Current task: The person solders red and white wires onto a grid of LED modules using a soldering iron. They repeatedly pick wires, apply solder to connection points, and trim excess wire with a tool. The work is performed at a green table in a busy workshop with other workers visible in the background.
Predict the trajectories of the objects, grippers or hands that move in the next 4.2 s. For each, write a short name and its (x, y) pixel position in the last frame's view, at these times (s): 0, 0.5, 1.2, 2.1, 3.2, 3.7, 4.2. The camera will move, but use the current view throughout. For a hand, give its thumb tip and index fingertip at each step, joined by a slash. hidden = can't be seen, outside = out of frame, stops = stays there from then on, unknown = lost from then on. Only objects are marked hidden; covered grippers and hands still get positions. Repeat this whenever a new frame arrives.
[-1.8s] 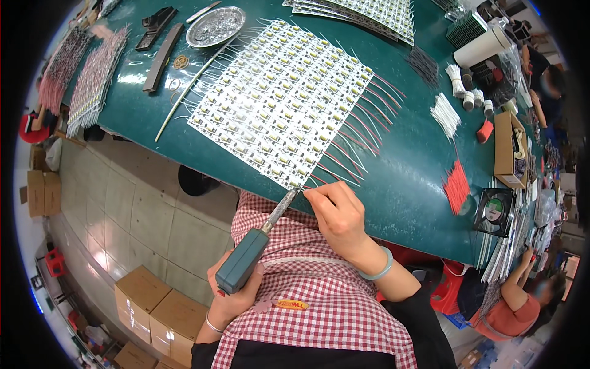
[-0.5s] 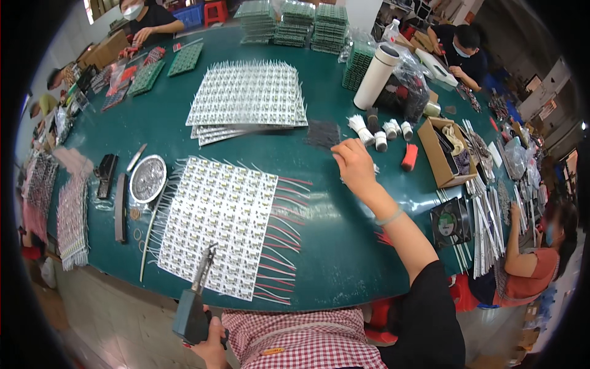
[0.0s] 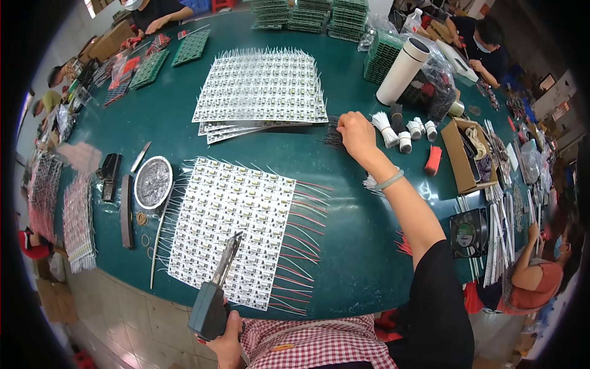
dark green soldering gun: (209, 304) (212, 295) (218, 289) (214, 268) (254, 231) (260, 233) (264, 231)
small bunch of black wires: hidden hidden (334, 129) (327, 142) (298, 186) stops
left hand: (233, 314)/(214, 299) (237, 303)/(218, 286) (241, 302)/(220, 283) (244, 283)/(223, 263) (271, 250)/(262, 240) (275, 249)/(267, 243) (274, 245)/(269, 242)
right hand: (339, 129)/(342, 127) (342, 130)/(343, 126) (345, 129)/(340, 125) (342, 145)/(337, 142) (311, 195)/(303, 187) stops

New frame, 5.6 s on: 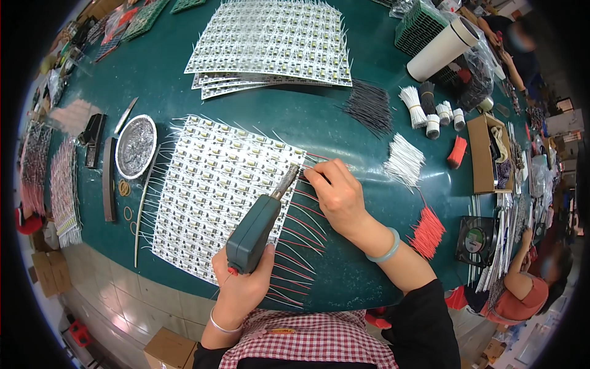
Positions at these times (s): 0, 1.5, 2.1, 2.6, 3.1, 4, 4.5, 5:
dark green soldering gun: (255, 229) (250, 244) (250, 245) (255, 242) (245, 249) (252, 255) (246, 258) (251, 256)
small bunch of black wires: (305, 169) (302, 179) (301, 180) (301, 179) (301, 179) (297, 192) stops
left hand: (270, 245)/(264, 244) (266, 259)/(259, 255) (266, 259)/(259, 254) (267, 257)/(263, 252) (267, 265)/(255, 260) (263, 270)/(257, 265) (263, 273)/(253, 265) (264, 269)/(257, 263)
right hand: (317, 184)/(310, 173) (314, 195)/(307, 184) (313, 195)/(307, 184) (313, 195)/(308, 184) (313, 194)/(307, 184) (309, 208)/(303, 196) (310, 203)/(301, 195) unknown

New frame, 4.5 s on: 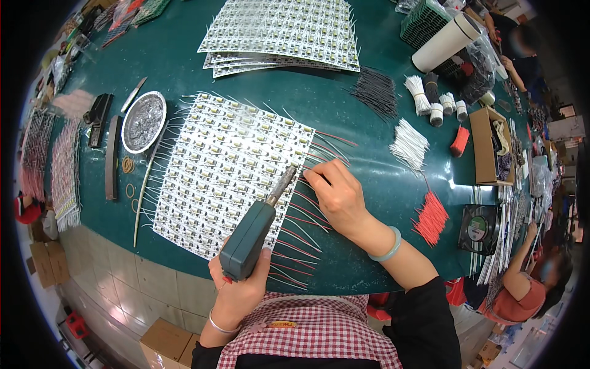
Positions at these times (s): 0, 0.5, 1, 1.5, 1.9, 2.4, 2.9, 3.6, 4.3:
dark green soldering gun: (251, 234) (257, 233) (247, 239) (249, 247) (252, 245) (252, 246) (254, 246) (245, 253) (250, 259)
small bunch of black wires: (304, 170) (305, 170) (305, 170) (302, 182) (302, 182) (302, 182) (302, 182) (302, 180) (298, 193)
left hand: (268, 251)/(257, 242) (269, 247)/(262, 240) (270, 261)/(252, 247) (265, 263)/(251, 251) (266, 260)/(259, 252) (265, 259)/(259, 255) (264, 260)/(258, 253) (264, 267)/(257, 259) (262, 272)/(256, 265)

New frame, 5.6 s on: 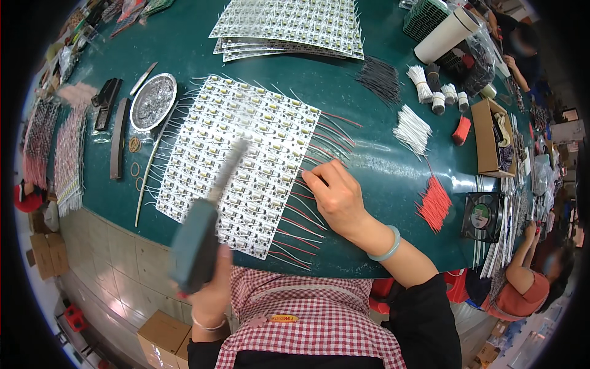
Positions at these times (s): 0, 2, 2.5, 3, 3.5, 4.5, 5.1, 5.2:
dark green soldering gun: (197, 240) (123, 195) (223, 252) (245, 252) (245, 253) (241, 264) stops
small bunch of black wires: (302, 172) (301, 171) (297, 184) (296, 184) (296, 184) (292, 195) stops
left hand: (223, 250)/(203, 234) (145, 202)/(130, 192) (247, 266)/(235, 252) (262, 265)/(255, 256) (261, 264)/(254, 256) (257, 275)/(251, 267) stops
right hand: (314, 186)/(308, 174) (312, 183)/(307, 174) (311, 196)/(305, 187) (308, 195)/(303, 188) (309, 196)/(302, 189) (305, 206)/(299, 200) stops

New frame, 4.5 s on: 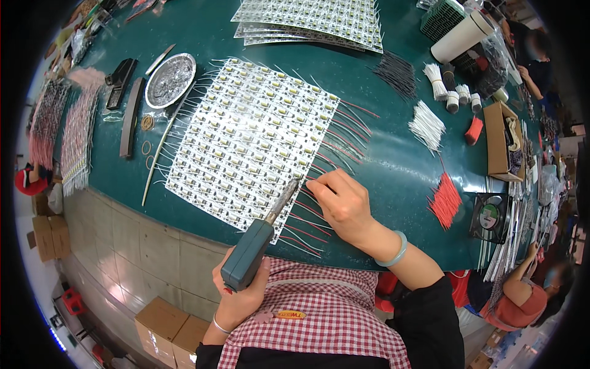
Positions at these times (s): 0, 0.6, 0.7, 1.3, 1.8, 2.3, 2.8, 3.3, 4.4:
dark green soldering gun: (250, 249) (252, 250) (253, 248) (246, 255) (246, 262) (251, 260) (243, 263) (240, 271) (233, 268)
small bunch of black wires: (307, 181) (306, 180) (306, 181) (307, 180) (302, 192) (301, 192) (302, 191) (298, 202) hidden
left hand: (266, 261)/(260, 252) (267, 262)/(261, 253) (267, 261)/(261, 253) (264, 264)/(257, 255) (263, 273)/(256, 261) (264, 271)/(259, 260) (260, 273)/(254, 264) (258, 280)/(251, 271) (254, 280)/(251, 274)
right hand: (319, 193)/(314, 186) (318, 193)/(313, 187) (319, 194)/(313, 187) (318, 191)/(313, 186) (311, 203)/(309, 199) (312, 200)/(307, 195) (312, 199)/(307, 196) (308, 211)/(305, 209) (309, 214)/(307, 210)

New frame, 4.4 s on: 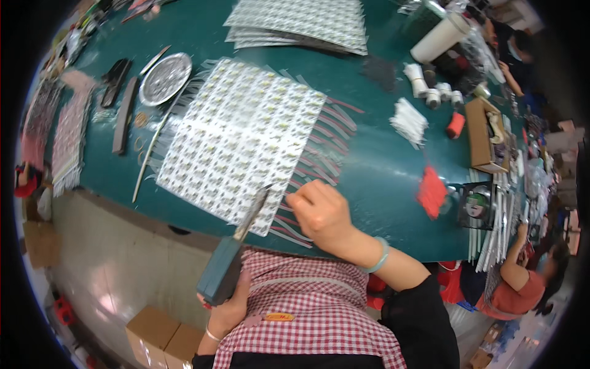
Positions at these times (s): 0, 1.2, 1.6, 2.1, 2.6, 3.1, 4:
dark green soldering gun: (223, 265) (222, 258) (221, 262) (221, 266) (217, 266) (216, 267) (236, 275)
small bunch of black wires: hidden (368, 70) (364, 70) (347, 129) (348, 123) (349, 123) (282, 206)
left hand: (245, 276)/(241, 271) (244, 266)/(237, 260) (243, 269)/(235, 263) (243, 275)/(236, 268) (240, 279)/(227, 261) (237, 275)/(231, 269) (249, 284)/(241, 274)
right hand: (298, 207)/(295, 202) (373, 70)/(375, 68) (372, 80)/(368, 72) (366, 135)/(361, 133) (368, 135)/(363, 136) (366, 146)/(358, 141) (297, 219)/(287, 208)

